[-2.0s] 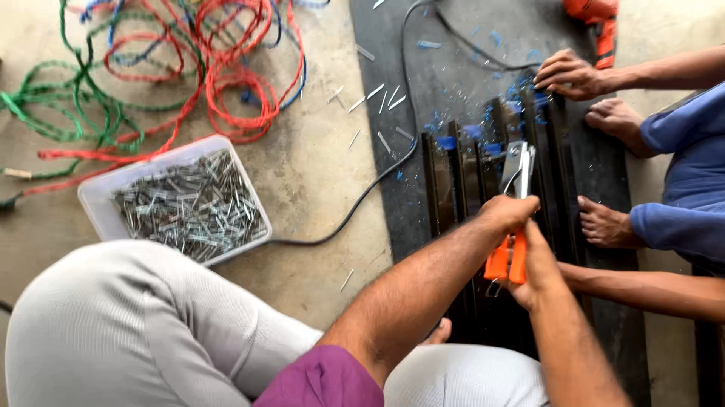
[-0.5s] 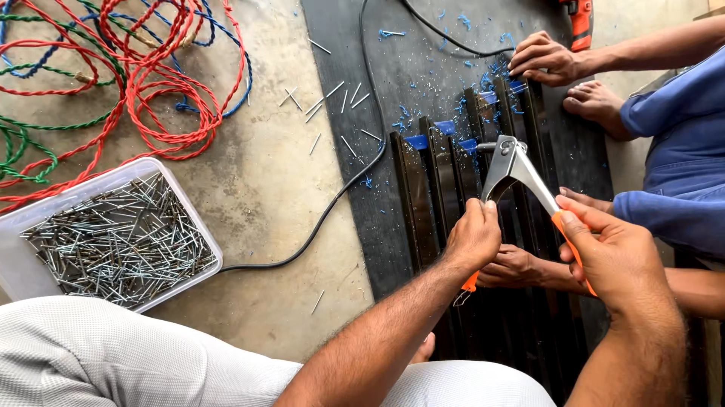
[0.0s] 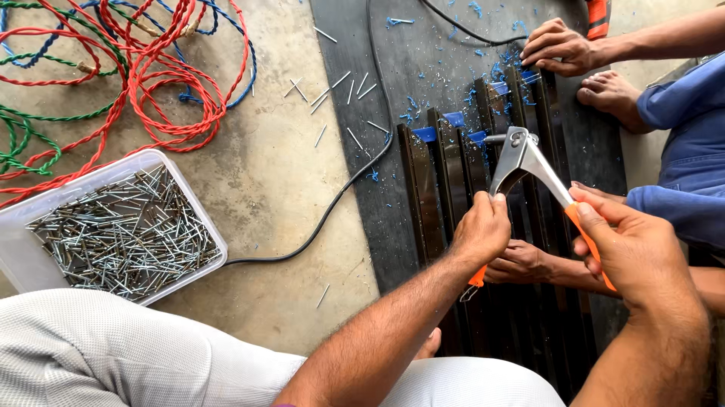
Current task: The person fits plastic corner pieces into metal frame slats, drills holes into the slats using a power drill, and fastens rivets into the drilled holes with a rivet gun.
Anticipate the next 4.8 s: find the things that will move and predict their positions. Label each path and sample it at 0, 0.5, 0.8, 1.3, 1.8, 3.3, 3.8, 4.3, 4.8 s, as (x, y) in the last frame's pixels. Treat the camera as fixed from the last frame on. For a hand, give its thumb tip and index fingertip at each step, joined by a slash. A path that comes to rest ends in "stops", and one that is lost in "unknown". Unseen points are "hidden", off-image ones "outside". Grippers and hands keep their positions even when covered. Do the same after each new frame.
rivet gun with orange handles: (527, 190) (521, 192) (499, 200) (482, 198) (499, 204) (493, 199) (488, 212) (487, 196) (482, 198)
left hand: (499, 195)/(492, 209) (503, 190)/(490, 208) (524, 184)/(500, 213) (502, 189)/(485, 211) (526, 192)/(483, 205) (524, 186)/(476, 201) (514, 190)/(493, 218) (510, 185)/(485, 197) (502, 201)/(484, 214)
right hand: (575, 211)/(567, 196) (575, 205)/(565, 193) (515, 212)/(522, 200) (495, 220)/(468, 219) (543, 206)/(512, 234) (529, 212)/(518, 231) (486, 247)/(447, 247) (468, 239)/(454, 236) (465, 232)/(454, 226)

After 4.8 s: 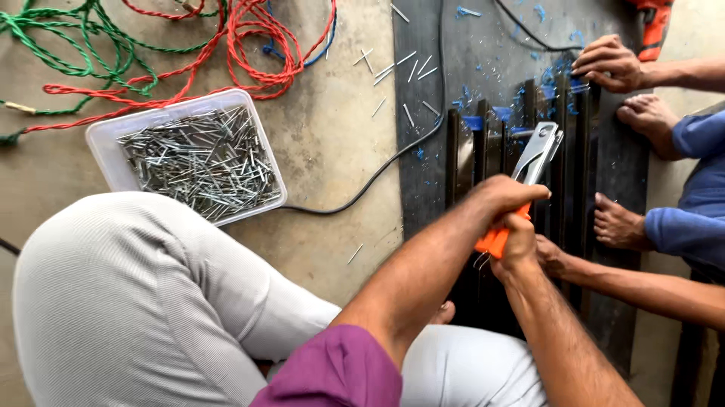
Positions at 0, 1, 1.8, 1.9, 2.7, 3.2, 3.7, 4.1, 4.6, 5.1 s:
rivet gun with orange handles: (522, 183) (531, 187) (523, 195) (524, 189) (498, 179) (599, 160) (607, 132) (601, 129) (590, 132) (592, 130)
left hand: (542, 186)/(519, 198) (548, 190)/(525, 220) (544, 202)/(518, 224) (542, 207)/(513, 216) (520, 189)/(460, 184) (594, 183)/(554, 166) (636, 139)/(553, 147) (628, 134)/(543, 145) (620, 135)/(535, 151) (621, 133)/(538, 146)
right hand: (500, 212)/(488, 206) (540, 204)/(498, 222) (509, 235)/(495, 235) (508, 233)/(499, 234) (509, 234)/(506, 219) (660, 226)/(654, 199) (664, 148)/(655, 138) (655, 145)/(647, 135) (651, 141)/(642, 134) (652, 141)/(641, 132)

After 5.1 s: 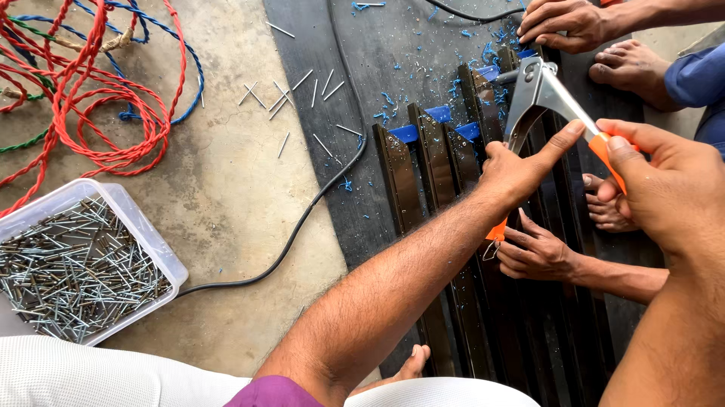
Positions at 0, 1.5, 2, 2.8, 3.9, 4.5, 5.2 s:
rivet gun with orange handles: (540, 131) (526, 151) (522, 151) (512, 145) (511, 149) (527, 166) (554, 133)
left hand: (575, 132)/(492, 150) (556, 137)/(519, 159) (543, 125)/(521, 167) (540, 136)/(520, 157) (532, 110)/(517, 145) (567, 163)/(481, 146) (601, 111)/(502, 135)
right hand: (613, 143)/(600, 127) (520, 197)/(497, 204) (521, 209)/(490, 210) (481, 197)/(469, 184) (493, 205)/(480, 199) (545, 253)/(521, 209) (612, 147)/(608, 121)

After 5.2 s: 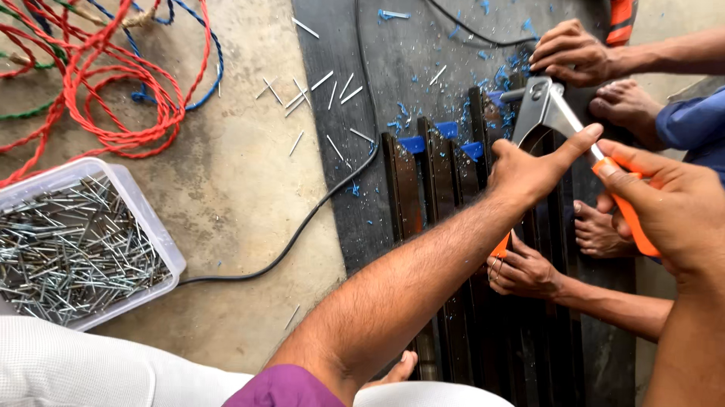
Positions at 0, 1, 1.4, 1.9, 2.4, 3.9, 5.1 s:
rivet gun with orange handles: (549, 153) (546, 149) (552, 145) (548, 145) (530, 146) (515, 159) (503, 168)
left hand: (594, 137)/(499, 150) (594, 133)/(494, 148) (596, 133)/(494, 146) (594, 132)/(499, 141) (564, 122)/(482, 145) (545, 151)/(510, 155) (535, 143)/(500, 163)
right hand: (601, 170)/(599, 146) (609, 161)/(598, 140) (613, 167)/(603, 144) (607, 160)/(599, 136) (565, 162)/(561, 143) (506, 212)/(470, 217) (501, 222)/(469, 225)

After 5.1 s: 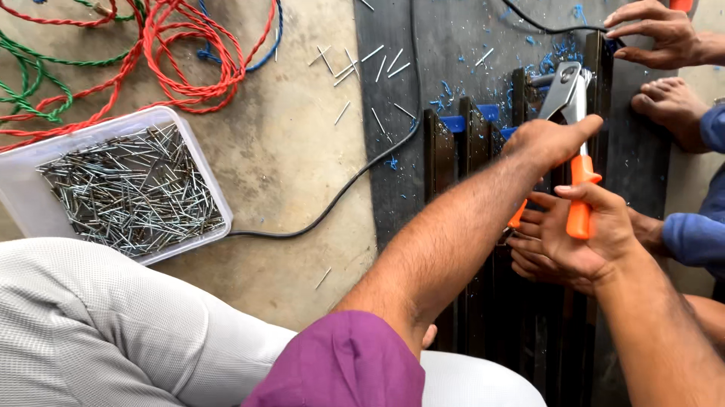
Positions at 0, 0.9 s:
right hand: (557, 193)/(518, 197) (537, 179)/(516, 186)

